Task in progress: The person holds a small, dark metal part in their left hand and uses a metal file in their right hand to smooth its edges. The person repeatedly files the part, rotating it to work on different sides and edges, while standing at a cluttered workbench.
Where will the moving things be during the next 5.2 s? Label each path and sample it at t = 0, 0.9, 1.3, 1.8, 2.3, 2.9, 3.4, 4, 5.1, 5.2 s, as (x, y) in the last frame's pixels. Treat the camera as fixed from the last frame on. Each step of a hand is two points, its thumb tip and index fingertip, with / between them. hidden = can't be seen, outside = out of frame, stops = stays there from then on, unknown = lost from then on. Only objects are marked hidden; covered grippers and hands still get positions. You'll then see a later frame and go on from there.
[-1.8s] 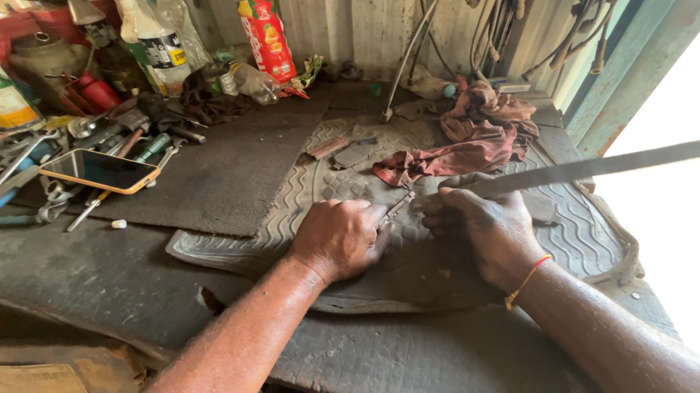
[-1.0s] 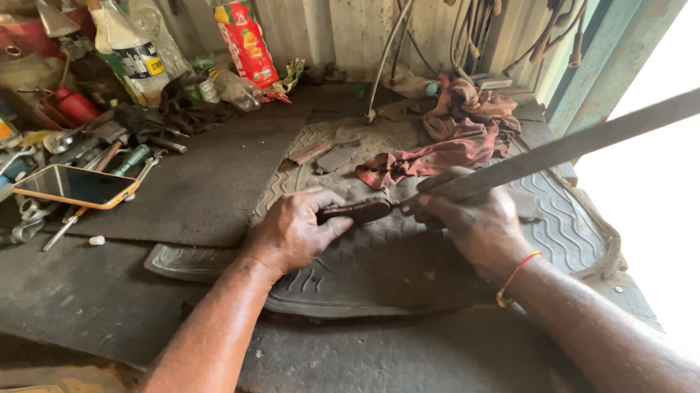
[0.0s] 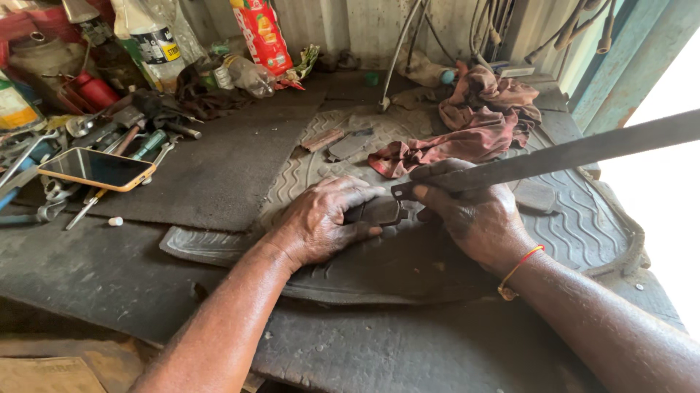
long flat metal file blade: (558, 157) (568, 171) (551, 168) (562, 168) (557, 153) (567, 148) (565, 129) (566, 128) (573, 141) (575, 129)
right hand: (419, 192)/(415, 180) (424, 206)/(422, 195) (417, 191)/(415, 180) (430, 194)/(424, 194) stops

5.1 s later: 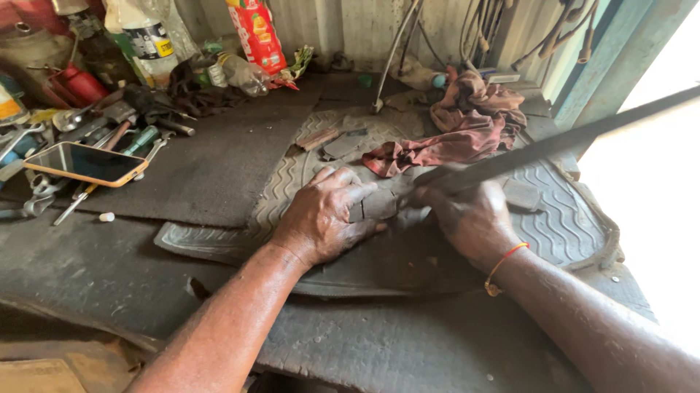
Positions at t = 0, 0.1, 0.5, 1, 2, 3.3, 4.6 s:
long flat metal file blade: (558, 143) (560, 132) (561, 166) (569, 145) (563, 157) (554, 177) (548, 224)
left hand: (381, 230)/(375, 187) (380, 229)/(377, 187) (380, 229)/(377, 189) (381, 228)/(377, 186) (388, 222)/(381, 186) (378, 218)/(388, 181) (369, 218)/(387, 174)
right hand: (423, 194)/(419, 190) (420, 195)/(416, 190) (413, 186)/(408, 181) (418, 204)/(415, 197) (419, 187)/(414, 179) (419, 177)/(417, 168) (406, 205)/(399, 192)

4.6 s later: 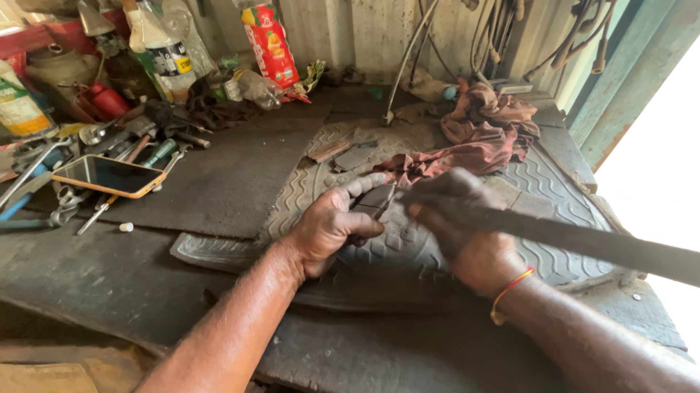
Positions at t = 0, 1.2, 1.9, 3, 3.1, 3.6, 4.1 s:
dark brake pad: (372, 203) (372, 206) (371, 195) (355, 211) (353, 207) (345, 203) (348, 213)
long flat metal file blade: (563, 235) (554, 240) (564, 241) (535, 233) (539, 241) (439, 290) (494, 190)
left hand: (379, 229)/(396, 184) (377, 225)/(400, 195) (370, 206)/(387, 178) (351, 183)/(353, 172) (344, 181)/(343, 170) (339, 175)/(338, 166) (342, 172)/(348, 176)
right hand: (416, 215)/(408, 202) (411, 211)/(415, 196) (405, 219)/(403, 207) (401, 223)/(393, 206) (403, 221)/(398, 204) (456, 211)/(436, 172) (463, 196)/(445, 152)

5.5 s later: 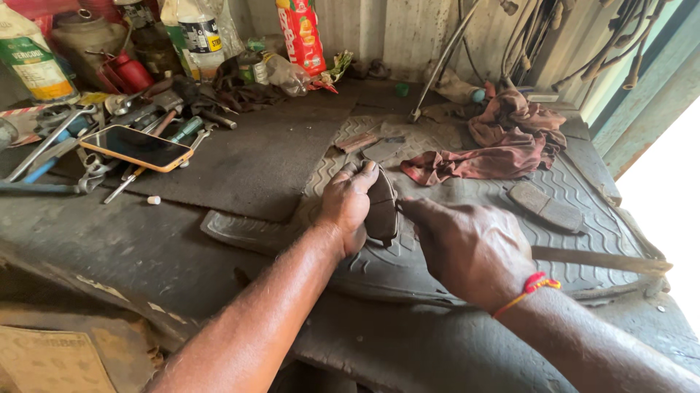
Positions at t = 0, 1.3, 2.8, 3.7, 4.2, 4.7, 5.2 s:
dark brake pad: (381, 204) (379, 207) (378, 206) (371, 212) stops
long flat metal file blade: (541, 253) (531, 249) (536, 269) (572, 285) (562, 297) (557, 302) (550, 297)
left hand: (373, 163)/(378, 165) (383, 166)/(382, 161) (380, 164)/(379, 158) (384, 189)/(359, 180) (381, 186)/(353, 182) stops
right hand: (421, 230)/(403, 207) (417, 227)/(399, 205) (421, 245)/(403, 221) (428, 253)/(416, 228) (416, 258)/(404, 239) (410, 256)/(398, 236) (414, 250)/(402, 235)

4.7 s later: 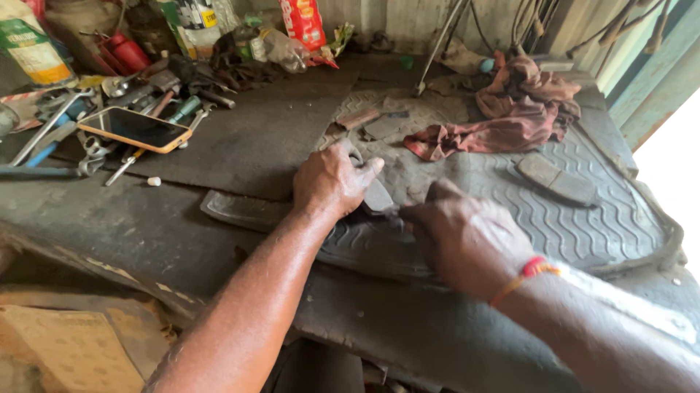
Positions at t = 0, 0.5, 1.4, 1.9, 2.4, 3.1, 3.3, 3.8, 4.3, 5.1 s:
long flat metal file blade: (563, 273) (556, 269) (543, 257) (539, 254) (531, 252) (513, 243) (542, 233) (551, 241) (559, 246) (555, 255)
right hand: (411, 230)/(399, 210) (415, 224)/(403, 209) (416, 233)/(398, 212) (411, 232)/(389, 211) (404, 231)/(391, 216) (398, 242)/(378, 220) (405, 231)/(394, 216) (415, 221)/(409, 208) (417, 218)/(412, 205) (411, 224)/(408, 212)

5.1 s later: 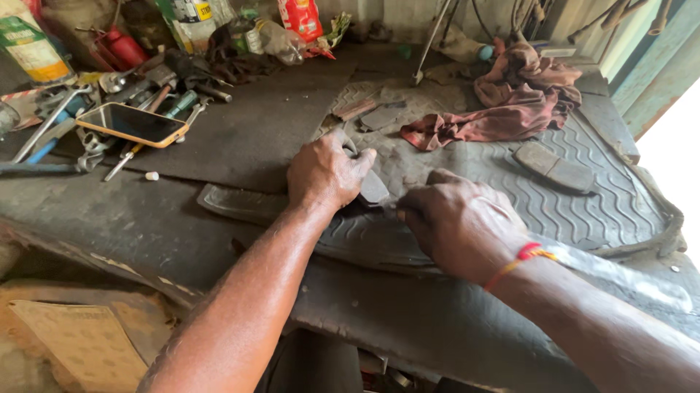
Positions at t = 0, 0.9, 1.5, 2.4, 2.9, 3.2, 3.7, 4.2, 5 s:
long flat metal file blade: (549, 249) (542, 247) (532, 221) (519, 203) (525, 224) (534, 240) (557, 238) (561, 248) (574, 265)
left hand: (373, 156)/(349, 155) (373, 155)/(348, 154) (376, 153)/(355, 149) (371, 139)/(361, 143) (372, 138)/(361, 143) (370, 135)/(357, 141) (375, 161)/(351, 147) (384, 166)/(356, 160) (368, 159)/(357, 163)
right hand: (404, 219)/(402, 207) (404, 212)/(401, 202) (409, 204)/(411, 195) (399, 186)/(391, 168) (403, 196)/(394, 180) (409, 230)/(401, 212) (427, 207)/(423, 182) (421, 199)/(419, 181) (418, 215)/(412, 206)

